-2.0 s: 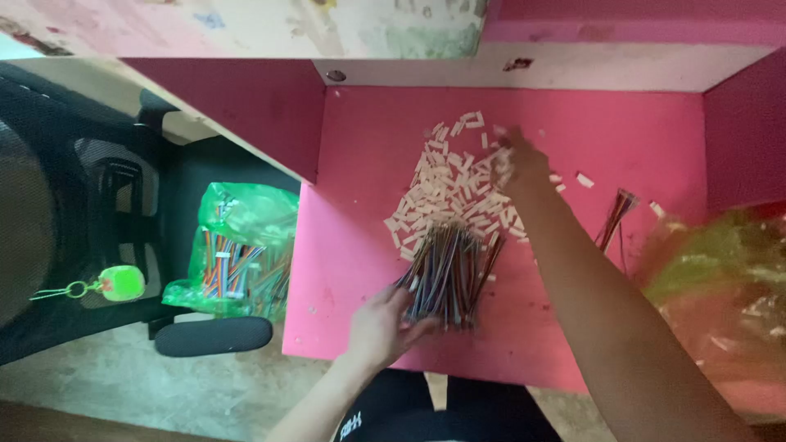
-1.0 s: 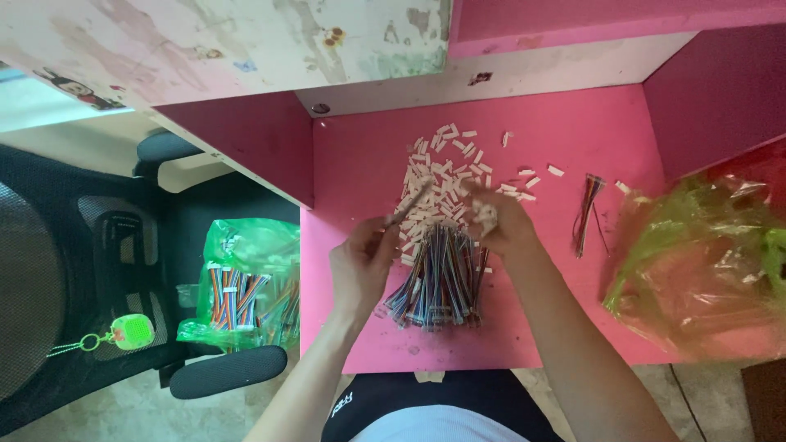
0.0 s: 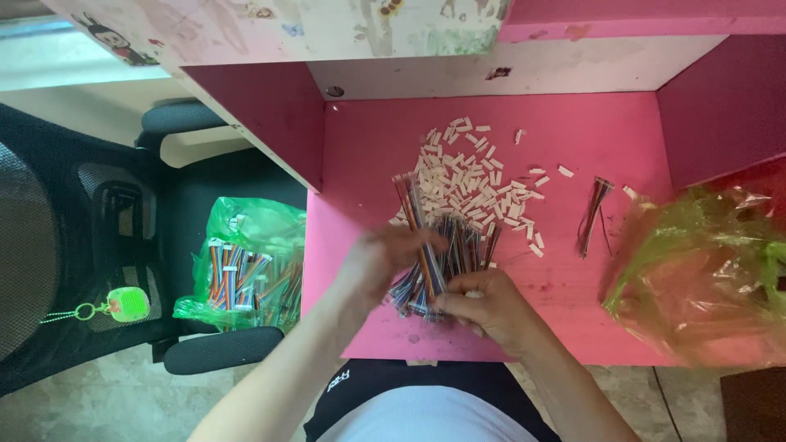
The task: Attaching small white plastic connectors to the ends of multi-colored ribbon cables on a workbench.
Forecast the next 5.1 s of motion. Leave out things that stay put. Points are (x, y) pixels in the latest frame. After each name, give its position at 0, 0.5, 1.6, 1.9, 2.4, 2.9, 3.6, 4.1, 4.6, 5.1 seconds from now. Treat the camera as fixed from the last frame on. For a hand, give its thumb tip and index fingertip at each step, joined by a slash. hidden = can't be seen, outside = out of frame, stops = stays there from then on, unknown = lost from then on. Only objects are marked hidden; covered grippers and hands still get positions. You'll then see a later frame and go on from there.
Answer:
multi-colored ribbon cable: (420, 243) (423, 315) (403, 321) (404, 323) (396, 330) (393, 321) (382, 311) (383, 310) stops
handful of white plastic connectors: (474, 298) (491, 289) (475, 299) (474, 298) (475, 317) (479, 320) (491, 322) (499, 322) (500, 304) (494, 297)
small white plastic connector: hidden hidden hidden hidden (455, 281) (450, 289) (455, 299) stops
left hand: (423, 237)/(437, 239) (455, 276)/(460, 280) (437, 282)/(443, 286) (440, 284)/(449, 292) (435, 303)/(445, 309) (437, 294)/(448, 302) (434, 302)/(436, 310) (437, 304)/(434, 313) stops
right hand: (439, 301)/(442, 309) (474, 250)/(476, 280) (463, 266)/(461, 285) (460, 264)/(448, 275) (458, 286)/(437, 272) (461, 294)/(446, 287) (468, 296)/(453, 293) (467, 297)/(457, 296) (465, 295)/(460, 294) (461, 301)/(458, 299)

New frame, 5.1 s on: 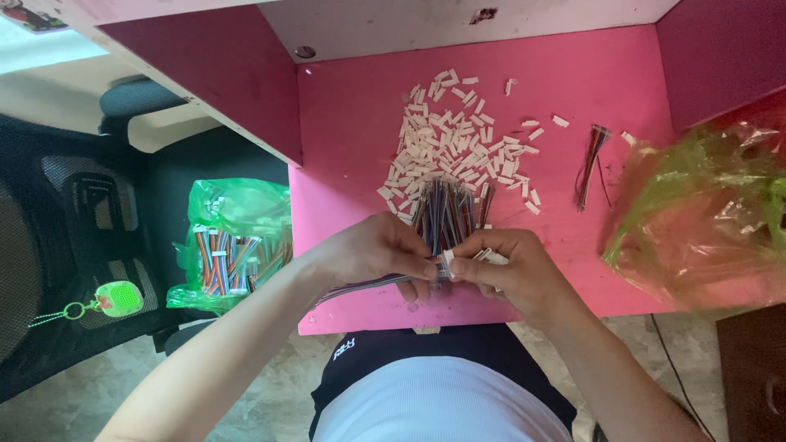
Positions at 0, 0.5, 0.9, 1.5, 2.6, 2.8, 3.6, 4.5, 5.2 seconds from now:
multi-colored ribbon cable: (375, 282) (382, 281) (375, 286) (399, 286) (417, 253) (420, 258) (409, 287) (423, 275) (415, 269)
handful of white plastic connectors: (489, 264) (492, 267) (491, 271) (495, 268) (490, 258) (491, 262) (489, 280) (501, 280) (492, 272)
left hand: (435, 276)/(430, 285) (436, 269)/(435, 277) (434, 280)/(429, 288) (442, 279)/(437, 285) (446, 265)/(435, 271) (442, 261)/(430, 274) (434, 272)/(437, 282) (418, 264)/(421, 262) (427, 253)/(428, 249)
right hand: (454, 271)/(452, 269) (459, 266)/(457, 262) (454, 279)/(449, 272) (458, 272)/(453, 267) (461, 251)/(456, 246) (461, 254)/(456, 248) (458, 271)/(452, 270) (470, 265)/(460, 262) (461, 259)/(456, 256)

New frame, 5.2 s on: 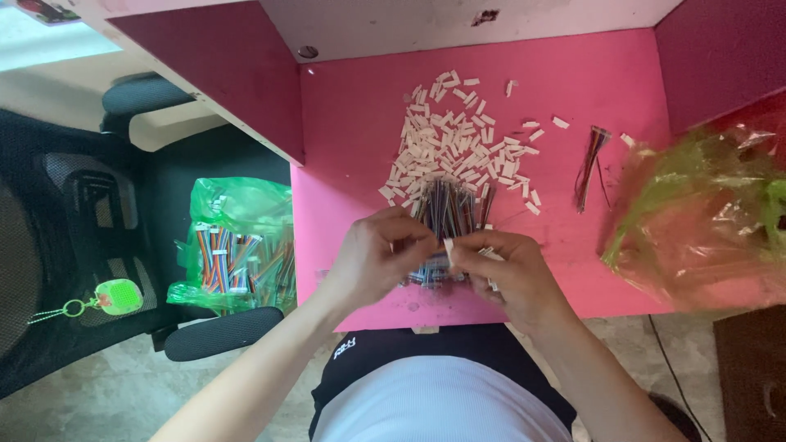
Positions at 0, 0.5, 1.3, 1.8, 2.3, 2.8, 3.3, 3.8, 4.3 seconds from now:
multi-colored ribbon cable: (415, 264) (340, 229) stops
multi-colored ribbon cable: hidden hidden (463, 216) (447, 227) (436, 292) (429, 298) (427, 299) (429, 304) (423, 304)
handful of white plastic connectors: (491, 268) (518, 269) (499, 300) (490, 291) (519, 272) (513, 275) (507, 275) (508, 285) (496, 291)
small white plastic connector: (450, 252) (350, 190) stops
left hand: (427, 249)/(427, 245) (443, 253)/(423, 244) (457, 249)/(457, 252) (452, 246)/(463, 248) (470, 248)/(474, 257) (466, 256)/(473, 263) (461, 254)/(467, 263) (462, 262)/(471, 265) (462, 260)/(471, 271)
right hand: (460, 254)/(456, 251) (509, 234)/(497, 233) (476, 268)/(470, 281) (456, 289)/(451, 299) (494, 225)/(482, 256) (489, 230)/(484, 246) (485, 232)/(477, 251) (488, 235)/(484, 261) (466, 243)/(449, 248)

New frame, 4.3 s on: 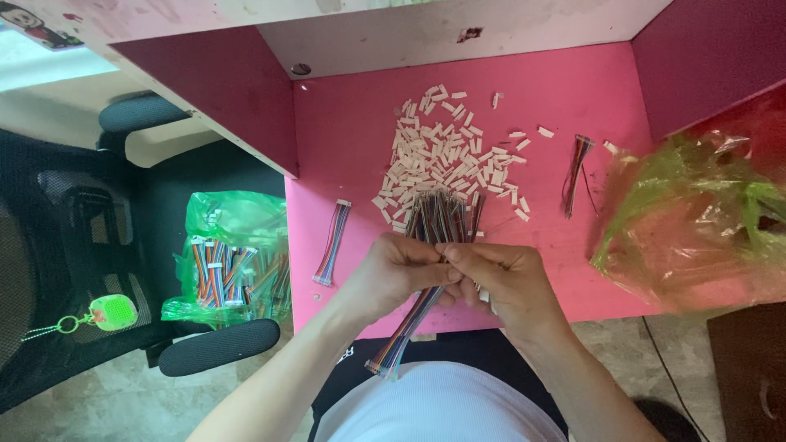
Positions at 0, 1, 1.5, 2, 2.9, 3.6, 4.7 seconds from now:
multi-colored ribbon cable: (416, 312) (400, 300) (398, 315) (396, 315) (381, 303) stops
handful of white plastic connectors: (488, 297) (491, 282) (491, 298) (500, 314) (501, 303) stops
small white plastic connector: hidden hidden (455, 276) (460, 292) (457, 285) stops
left hand: (454, 268)/(462, 278) (436, 250)/(447, 253) (442, 281)/(454, 285) (439, 295)/(447, 305) (434, 295)/(432, 308) (436, 293)/(435, 306) (436, 287)/(434, 300)
right hand: (457, 252)/(442, 257) (483, 233)/(453, 239) (464, 268)/(453, 258) (468, 288)/(454, 284) (470, 282)/(457, 276) stops

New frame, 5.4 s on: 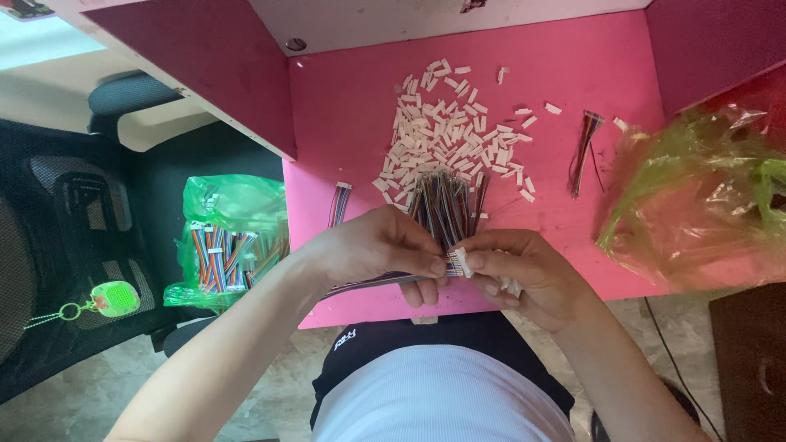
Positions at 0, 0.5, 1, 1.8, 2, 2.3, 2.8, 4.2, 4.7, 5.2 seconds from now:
multi-colored ribbon cable: (384, 280) (386, 278) (390, 277) (410, 277) (410, 275) (387, 279) (386, 277) (425, 275) (417, 271) (415, 269)
handful of white plastic connectors: (510, 285) (507, 285) (507, 280) (497, 258) (494, 260) (499, 260) (508, 271) (510, 283) (507, 279) (493, 253)
small white plastic connector: (464, 262) (462, 263) (457, 259) (453, 255) (451, 257) (456, 258) (462, 253) (471, 251) (468, 248) (456, 248)
left hand: (441, 270)/(439, 283) (441, 271)/(441, 282) (442, 270)/(439, 280) (444, 270)/(441, 281) (447, 267)/(442, 281) (437, 262)/(439, 274) (435, 255)/(443, 263) (445, 256)/(448, 241) (438, 245)/(434, 244) (435, 254)/(431, 267)
right hand: (478, 260)/(461, 254) (476, 258)/(460, 255) (471, 258)/(458, 253) (459, 260)/(454, 255) (459, 258)/(454, 254) (466, 259)/(460, 255) (472, 252)/(462, 245) (478, 246)/(466, 247) (474, 243)/(463, 242) (459, 250)/(454, 247)

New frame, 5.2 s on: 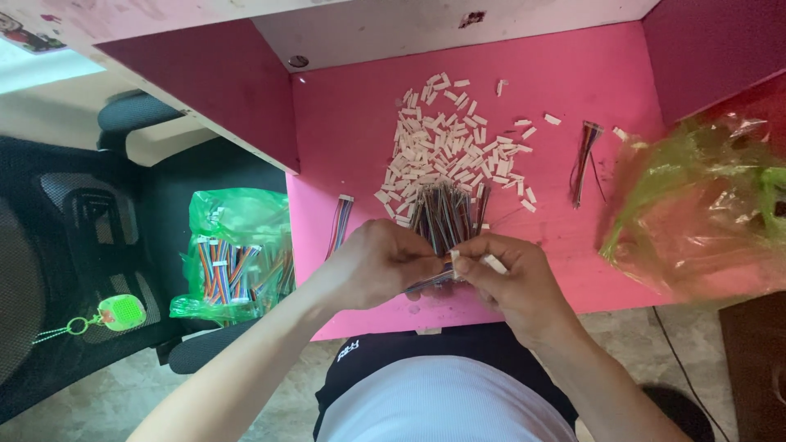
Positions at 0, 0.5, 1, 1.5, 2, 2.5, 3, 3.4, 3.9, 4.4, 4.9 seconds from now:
multi-colored ribbon cable: (415, 284) (426, 270) (425, 260) (390, 266) (361, 258) (342, 236) stops
multi-colored ribbon cable: hidden hidden hidden hidden hidden (455, 242) (464, 234) (463, 224) (455, 210) (439, 262) (442, 306)
handful of white plastic connectors: (494, 266) (497, 268) (489, 268) (501, 295) (509, 281) (503, 297) (498, 312) (506, 321) (500, 290) (512, 293) (524, 263)
small white plastic connector: (456, 263) (457, 259) (451, 258) (465, 259) (418, 232) (374, 210) stops
left hand: (435, 268)/(432, 282) (437, 270)/(430, 285) (436, 270)/(423, 282) (435, 280)/(435, 265) (402, 244)/(408, 236) (449, 264)/(430, 259) (457, 259)/(458, 272) (467, 261)/(465, 267) (467, 268)/(485, 266) (442, 220)/(460, 220) (469, 275)/(480, 281)
right hand: (460, 264)/(456, 261) (462, 258)/(457, 256) (457, 262)/(453, 259) (472, 254)/(466, 253) (490, 247)/(480, 254) (457, 283)/(463, 274) (470, 278)/(464, 289) (479, 283)/(488, 309) (470, 280)/(467, 293) (468, 305)/(456, 307) (495, 226)/(496, 272)

